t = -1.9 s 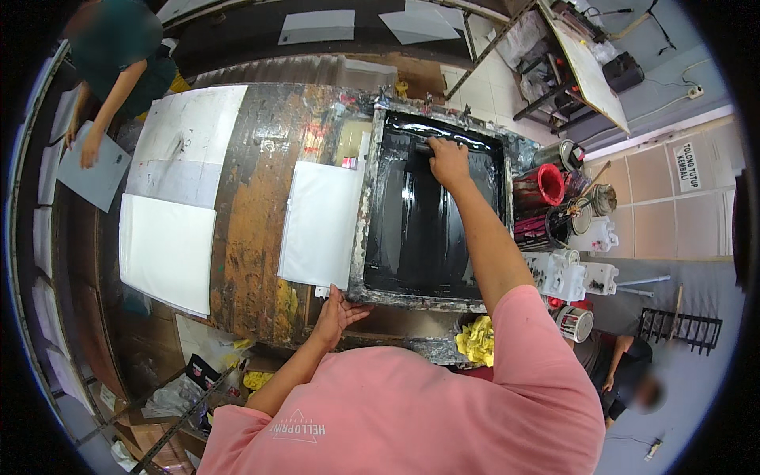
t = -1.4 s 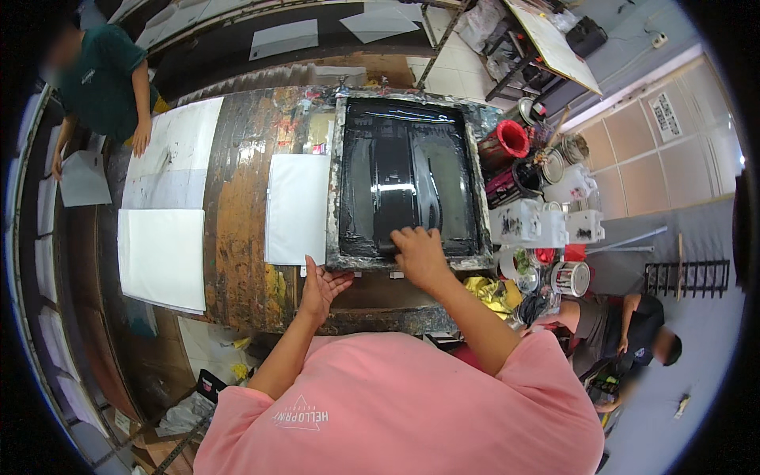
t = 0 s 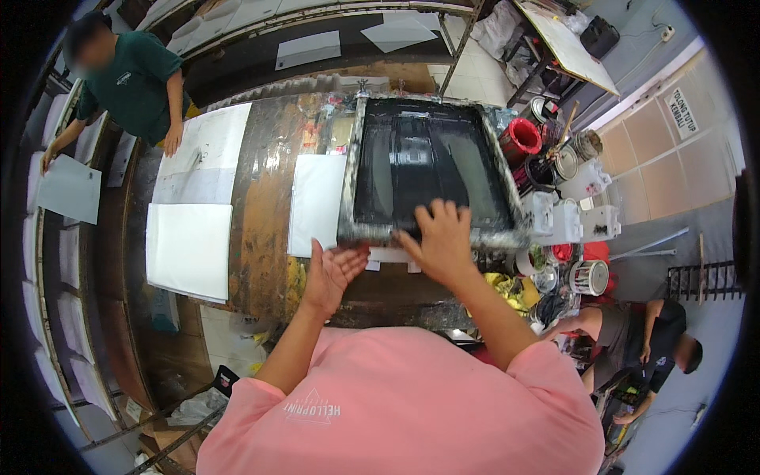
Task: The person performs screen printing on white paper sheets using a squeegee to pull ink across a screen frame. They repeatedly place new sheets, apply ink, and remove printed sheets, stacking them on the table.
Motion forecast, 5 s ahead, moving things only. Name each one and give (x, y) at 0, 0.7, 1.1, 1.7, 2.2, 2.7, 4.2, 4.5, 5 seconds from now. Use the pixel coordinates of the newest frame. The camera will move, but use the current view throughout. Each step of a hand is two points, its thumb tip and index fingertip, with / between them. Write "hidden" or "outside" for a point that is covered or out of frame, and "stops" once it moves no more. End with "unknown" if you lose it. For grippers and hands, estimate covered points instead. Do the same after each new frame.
ink-stained screen printing frame: (430, 172) (442, 118) (466, 120) (448, 128) (440, 129) (448, 141) (423, 183) (421, 180) (438, 145)
small black squeegee: (422, 228) (429, 90) (428, 93) (425, 98) (429, 98) (424, 122) (414, 166) (425, 239) (433, 141)
translucent white sheet: (318, 204) (365, 211) (369, 208) (286, 189) (133, 177) stops
translucent white sheet: hidden hidden hidden (387, 212) (371, 214) (324, 209) stops
left hand: (310, 238)/(350, 242) (354, 267)/(317, 244) (348, 221)/(313, 200) (369, 258)/(361, 229) (408, 282)/(401, 244) (375, 234)/(380, 202) (338, 250)/(369, 267) (343, 253)/(369, 261) (346, 225)/(343, 213)
right hand: (404, 231)/(422, 214) (415, 88)/(446, 86) (407, 89)/(435, 83) (408, 94)/(430, 83) (406, 96)/(431, 82) (401, 129)/(434, 120) (416, 177)/(411, 162) (423, 243)/(421, 226) (413, 141)/(443, 137)

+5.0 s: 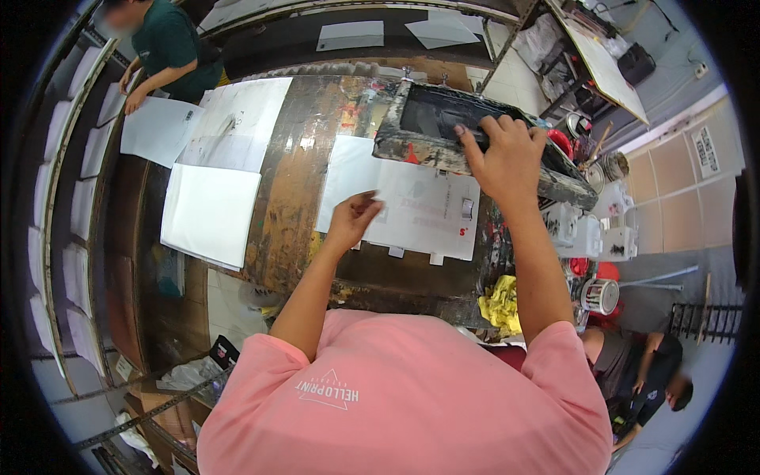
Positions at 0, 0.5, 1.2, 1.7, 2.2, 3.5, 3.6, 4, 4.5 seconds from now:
ink-stained screen printing frame: (481, 140) (486, 114) (498, 132) (494, 125) (490, 121) (446, 121) (456, 117) (463, 120) (463, 122)
small black squeegee: (477, 135) (494, 92) (480, 106) (478, 99) (483, 92) hidden hidden hidden hidden
translucent white sheet: (398, 202) (397, 200) (405, 197) (357, 168) (156, 194) stops
left hand: (376, 208)/(374, 197) (327, 225)/(318, 215) (336, 202)/(331, 200) (268, 173)/(268, 173) (403, 249)/(400, 221) (236, 232)/(228, 229) (215, 226)/(208, 225) (185, 217)/(172, 209) (181, 208)/(173, 198)
right hand: (459, 132)/(486, 134) (471, 83)/(498, 89) (463, 101)/(489, 105) (463, 94)/(488, 96) (467, 85)/(491, 90) (509, 117)/(519, 111) (519, 121)/(528, 115) (544, 134)/(548, 126) (541, 143)/(547, 136)

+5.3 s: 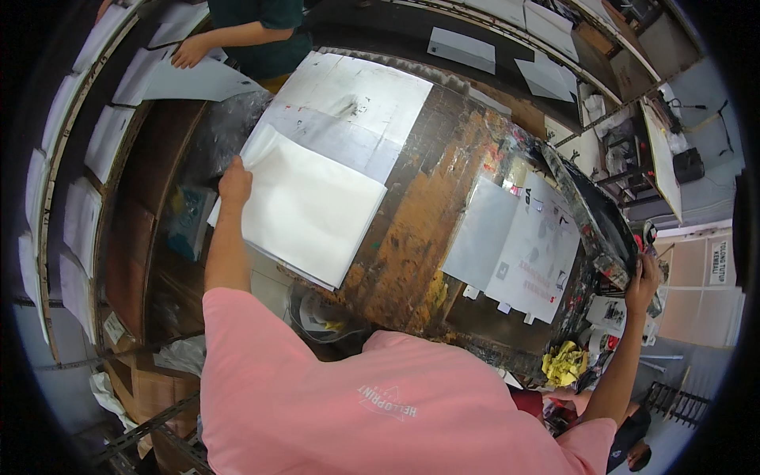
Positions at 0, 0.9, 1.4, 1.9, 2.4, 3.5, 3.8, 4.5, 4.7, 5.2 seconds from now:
ink-stained screen printing frame: (591, 216) (639, 250) (640, 250) (637, 251) (635, 252) (642, 252) (637, 252) (630, 247) (629, 247) (635, 253)
small black squeegee: hidden (640, 222) (644, 224) (646, 236) (644, 243) (646, 233) (646, 231) (649, 236) (647, 238) (643, 239)
bunch of white sheets: (303, 204) (384, 193) (510, 241) (499, 246) (504, 247) (506, 255) (501, 250) stops
left hand: (244, 172)/(237, 164) (391, 169)/(379, 122) (460, 203)/(456, 190) (450, 207)/(448, 194) (461, 209)/(454, 187) (544, 233)/(547, 213) (546, 238)/(547, 218) (446, 280)/(456, 274) (445, 278)/(452, 274) (473, 281)/(475, 272)
right hand: (639, 262)/(643, 255) (643, 221)/(641, 216) (642, 219)/(642, 214) (644, 229)/(646, 230) (641, 232)/(644, 236) (643, 229)/(645, 226) (643, 228)/(647, 221) (646, 230)/(650, 223) (643, 233)/(647, 227) (641, 234)/(644, 233)

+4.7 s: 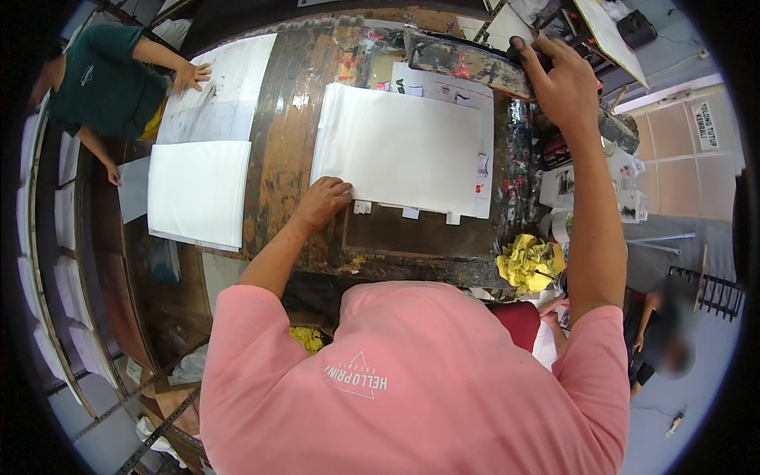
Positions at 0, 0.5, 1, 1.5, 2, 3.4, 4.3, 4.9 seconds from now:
ink-stained screen printing frame: (514, 77) (524, 81) (529, 81) (482, 125) (462, 133) (461, 136) (519, 111) (530, 78)
small black squeegee: (537, 57) (529, 58) (519, 47) (471, 169) (455, 58) (453, 167) (501, 119) (515, 42)
bunch of white sheets: (399, 148) (401, 150) (399, 151) (357, 138) stops
translucent white sheet: hidden hidden hidden (357, 138) (357, 138) (357, 138) (357, 138) (405, 151)
left hand: (340, 204)/(348, 197) (367, 197)/(368, 187) (438, 204)/(431, 176) (373, 184)/(402, 197) (370, 202)/(395, 212) (374, 196)/(395, 215) (378, 150)/(430, 142) (385, 217)/(346, 188)
right hand: (516, 47)/(535, 46) (510, 48)/(532, 53) (501, 42)/(522, 43) (476, 174)/(473, 152) (454, 67)/(449, 57) (451, 175)/(446, 160) (481, 118)/(508, 111) (497, 35)/(522, 38)

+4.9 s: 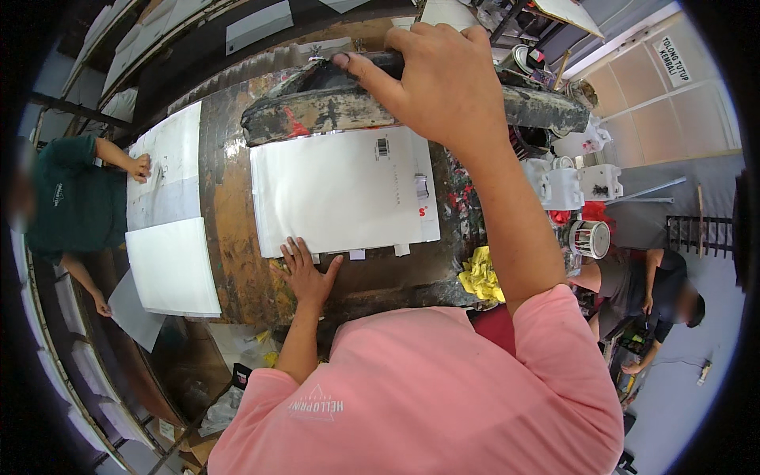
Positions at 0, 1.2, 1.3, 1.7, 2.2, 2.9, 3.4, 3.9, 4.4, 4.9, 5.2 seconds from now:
ink-stained screen printing frame: (410, 101) (417, 105) (416, 102) (416, 104) (407, 108) (400, 155) (397, 156) (403, 153) (410, 124) (404, 108) (405, 117)
small black squeegee: (380, 64) (382, 68) (377, 63) (387, 68) (388, 71) (400, 210) (385, 157) (399, 212) (383, 103) (384, 77) (392, 90)
bunch of white sheets: (338, 194) (356, 193) (355, 193) (347, 188) (336, 192) (286, 199) stops
translucent white sheet: (338, 192) (145, 373) stops
translucent white sheet: hidden (356, 193) (355, 193) (347, 188) (336, 192) (286, 199) (286, 199) (286, 199) (340, 200) (337, 193) (326, 193)
left hand: (339, 259)/(297, 238) (412, 229)/(398, 214) (408, 228)/(397, 217) (406, 222)/(395, 211) (386, 234)/(374, 209) (288, 247)/(337, 237) (310, 246)/(335, 264) (301, 248)/(342, 242) (334, 243)/(300, 220) (341, 245)/(299, 226) (297, 222)/(262, 211)
right hand: (347, 71)/(393, 52) (346, 76)/(391, 56) (344, 72)/(389, 51) (353, 77)/(397, 58) (353, 79)/(395, 58) (406, 212)/(398, 188) (388, 165)/(379, 153) (394, 219)/(400, 195) (353, 113)/(400, 91) (351, 81)/(383, 53) (357, 98)/(400, 78)

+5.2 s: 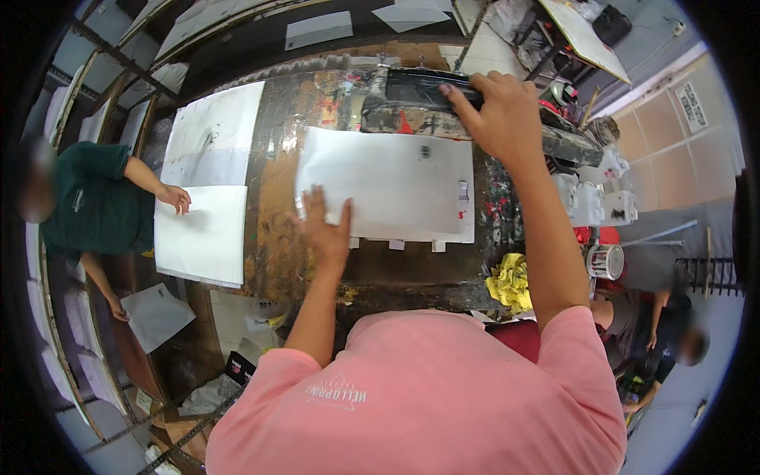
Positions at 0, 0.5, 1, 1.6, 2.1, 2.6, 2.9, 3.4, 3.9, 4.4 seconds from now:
ink-stained screen printing frame: (475, 115) (479, 117) (471, 129) (444, 162) (445, 161) (477, 133) (480, 118) (473, 110) (477, 122) (482, 114)
small black squeegee: (468, 93) (462, 95) (454, 121) (436, 217) (434, 149) (457, 142) (463, 100) (467, 85) (463, 107) (458, 93)
translucent white sheet: (378, 184) (152, 328) stops
translucent white sheet: hidden (396, 195) (337, 184) (337, 184) (337, 184) (337, 184) (385, 192) (389, 184) (308, 179) (311, 146)
left hand: (348, 204)/(315, 187) (419, 237)/(418, 213) (377, 202)/(388, 174) (349, 227)/(377, 243) (351, 230)/(372, 247) (347, 194)/(382, 175) (372, 240)/(340, 215) (385, 218)/(350, 194) (325, 216)/(308, 196) (424, 227)/(416, 200)
right hand: (443, 91)/(473, 86) (437, 96)/(472, 87) (434, 131)/(466, 109) (435, 225)/(429, 210) (436, 169)/(431, 155) (441, 143)/(467, 134) (445, 98)/(474, 96) (444, 81)/(476, 82) (442, 105)/(473, 103) (436, 94)/(470, 91)

